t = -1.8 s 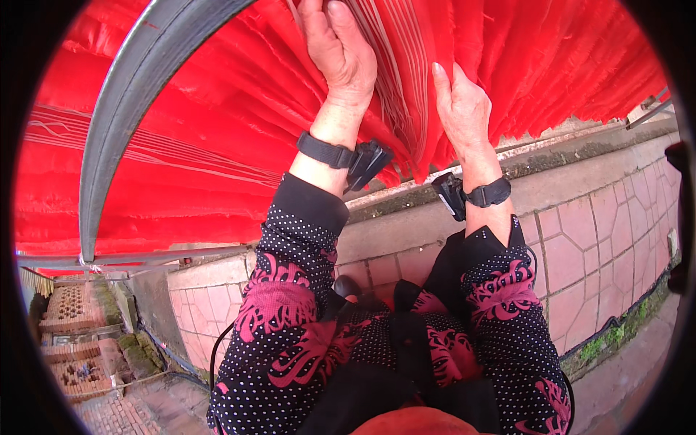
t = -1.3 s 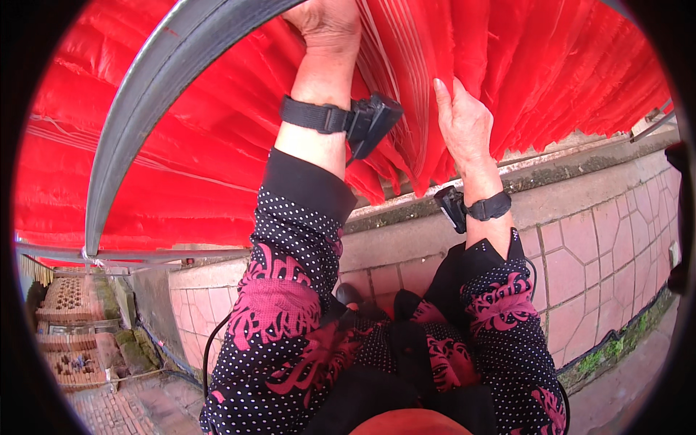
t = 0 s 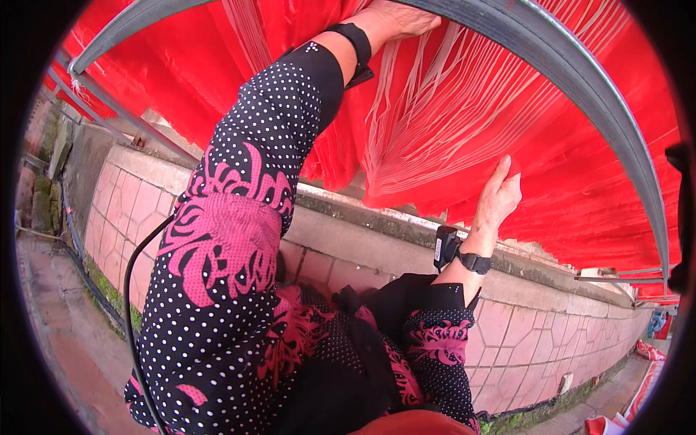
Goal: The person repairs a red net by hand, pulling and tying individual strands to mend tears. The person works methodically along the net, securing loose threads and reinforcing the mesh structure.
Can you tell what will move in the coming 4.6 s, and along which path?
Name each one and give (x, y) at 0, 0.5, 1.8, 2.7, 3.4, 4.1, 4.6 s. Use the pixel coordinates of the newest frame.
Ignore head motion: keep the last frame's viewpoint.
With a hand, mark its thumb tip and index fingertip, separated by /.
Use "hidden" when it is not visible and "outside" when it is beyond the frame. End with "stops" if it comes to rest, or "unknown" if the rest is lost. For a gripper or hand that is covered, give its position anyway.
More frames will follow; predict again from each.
red net fabric: (446, 114) (472, 102) (454, 127) (455, 143) (456, 145) (449, 117) (461, 94)
pale net strands: (419, 92) (443, 82) (426, 103) (421, 113) (422, 112) (420, 96) (433, 83)
left hand: (442, 1)/outside (455, 8)/outside (426, 29)/(440, 9) (408, 59)/(422, 45) (405, 77)/(417, 73) (410, 85)/(417, 88) (415, 100)/(416, 102)
right hand: (506, 157)/(506, 158) (505, 158)/(504, 160) (500, 159)/(501, 156) (500, 153)/(503, 155) (497, 151)/(500, 154) (418, 135)/(411, 142) (422, 103)/(427, 84)

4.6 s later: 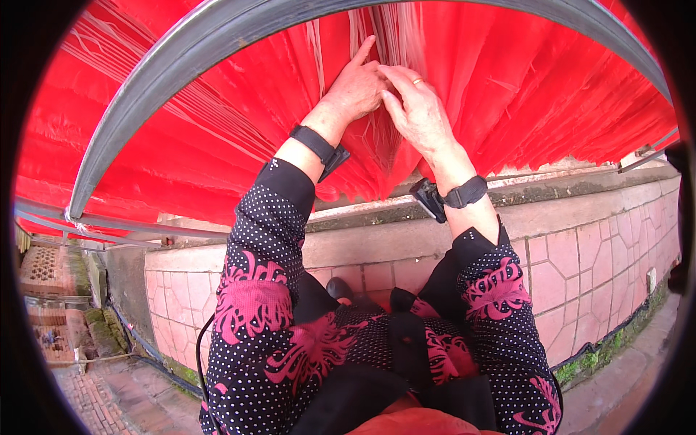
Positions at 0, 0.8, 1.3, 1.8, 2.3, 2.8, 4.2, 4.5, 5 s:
red net fabric: (419, 60) (416, 74) (398, 86) (451, 82) stops
pale net strands: (391, 60) (395, 90) (396, 86) (433, 80) (444, 77) (448, 74) (468, 83) (471, 75) (470, 53)
left hand: (384, 87)/(386, 88) (372, 96)/(378, 96) (354, 92)/(355, 91) (427, 81)/(420, 74) (437, 64)/(435, 60) (442, 65)/(440, 60) (472, 98)/(466, 89) (466, 85)/(461, 79) outside
right hand: (388, 90)/(382, 70) (398, 79)/(396, 79) (413, 85)/(410, 82) (438, 89)/(436, 81) (443, 93)/(448, 75) (449, 90)/(450, 78) (470, 85)/(470, 80) stops

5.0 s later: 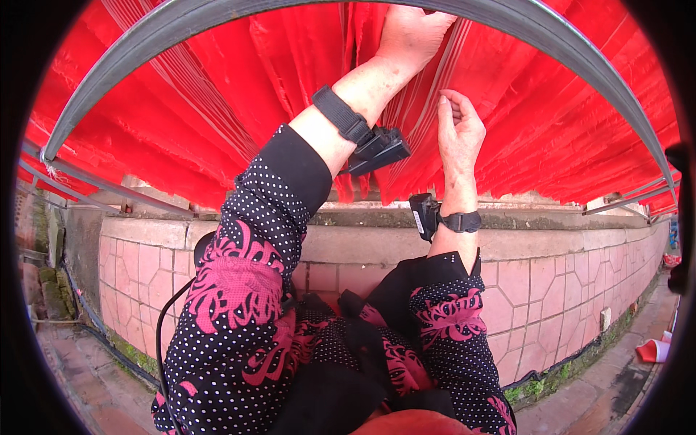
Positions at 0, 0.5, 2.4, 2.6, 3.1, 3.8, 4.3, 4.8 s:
pale net strands: (446, 71) (436, 56) (440, 49) (441, 52) (437, 50) (438, 48) (434, 55) (440, 62)
left hand: (447, 7)/outside (440, 6)/(440, 7) (433, 37)/(429, 31) (436, 51)/(434, 44) (428, 50)/(430, 41) (428, 46)/(433, 41) (404, 30)/(415, 33) (408, 70)/(419, 68)
right hand: (443, 100)/(443, 93) (440, 81)/(439, 70) (437, 58)/(439, 54) (434, 59)/(437, 53) (435, 57)/(438, 52) (434, 58)/(433, 51) (447, 60)/(448, 58) (450, 64)/(449, 63)

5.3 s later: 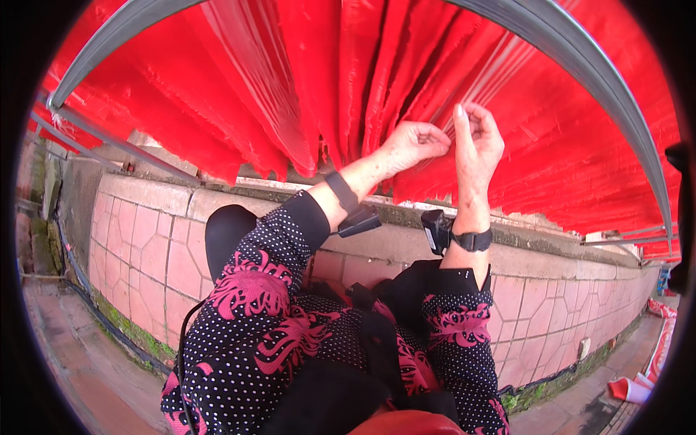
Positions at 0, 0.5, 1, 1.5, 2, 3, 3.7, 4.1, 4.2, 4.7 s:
pale net strands: (462, 107) (442, 141) (432, 141) (431, 145) (428, 143) (430, 147) (435, 148) (434, 152) stops
left hand: (446, 149)/(449, 144) (425, 169)/(430, 163) (416, 155)/(421, 148) (419, 166)/(425, 158) (417, 165)/(422, 159) (420, 169)/(424, 161) (420, 163)/(424, 156) (412, 146)/(414, 140) (410, 144)/(413, 138) (392, 133)/(393, 125)
right hand: (460, 109)/(461, 105) (430, 144)/(433, 135) (430, 150)/(429, 145) (423, 158)/(425, 153) (426, 158)/(424, 152) (430, 161)/(430, 156) (434, 158)/(437, 151) (444, 157)/(445, 148) (447, 156)/(448, 148) (456, 154)/(458, 149)

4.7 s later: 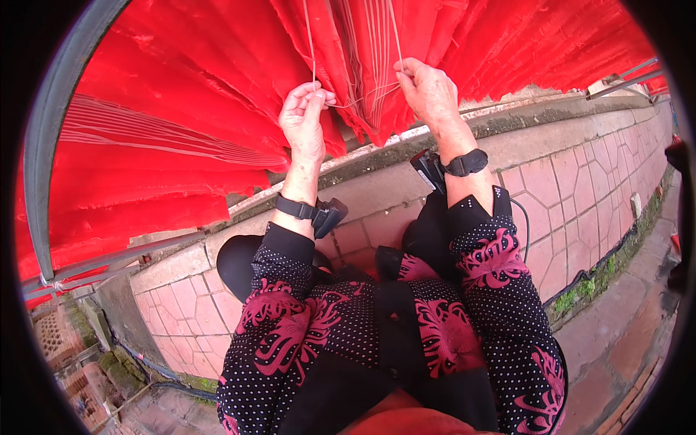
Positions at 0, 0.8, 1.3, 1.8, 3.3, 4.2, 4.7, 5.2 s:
pale net strands: (370, 87) (377, 78) (372, 85) (367, 86) (376, 84) (384, 90) (372, 102) (367, 104)
left hand: (320, 92)/(317, 84) (371, 102)/(372, 84) (332, 94)/(331, 88) (324, 103)/(324, 99) (365, 122)/(357, 95) (361, 113)/(327, 93) (362, 96)/(362, 90) (349, 99)/(350, 99)
right hand: (399, 73)/(399, 66) (390, 79)/(390, 72) (395, 76)/(389, 70) (390, 75)/(383, 71) (374, 104)/(372, 100) (378, 104)/(380, 101) (370, 119)/(366, 114) (365, 126)/(360, 122)

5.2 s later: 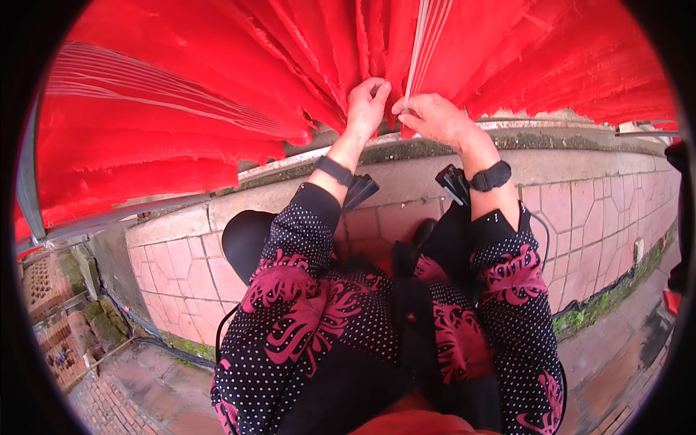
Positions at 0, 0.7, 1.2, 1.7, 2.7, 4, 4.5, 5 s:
pale net strands: (409, 92) (441, 55) (415, 75) (417, 61) (433, 38) (423, 35) (429, 35) (422, 42)
left hand: (389, 83)/(389, 83) (346, 80)/(348, 80) (374, 82)/(374, 84) (421, 24)/outside (430, 30)/(431, 24) (402, 33)/(405, 29) (407, 39)/(407, 27) (421, 45)/(422, 40)
right hand: (403, 115)/(397, 109) (449, 66)/(440, 56) (405, 100)/(404, 92) (405, 96)/(405, 89) (424, 58)/(422, 46) (433, 55)/(427, 46) (441, 50)/(434, 42) (431, 58)/(422, 48)

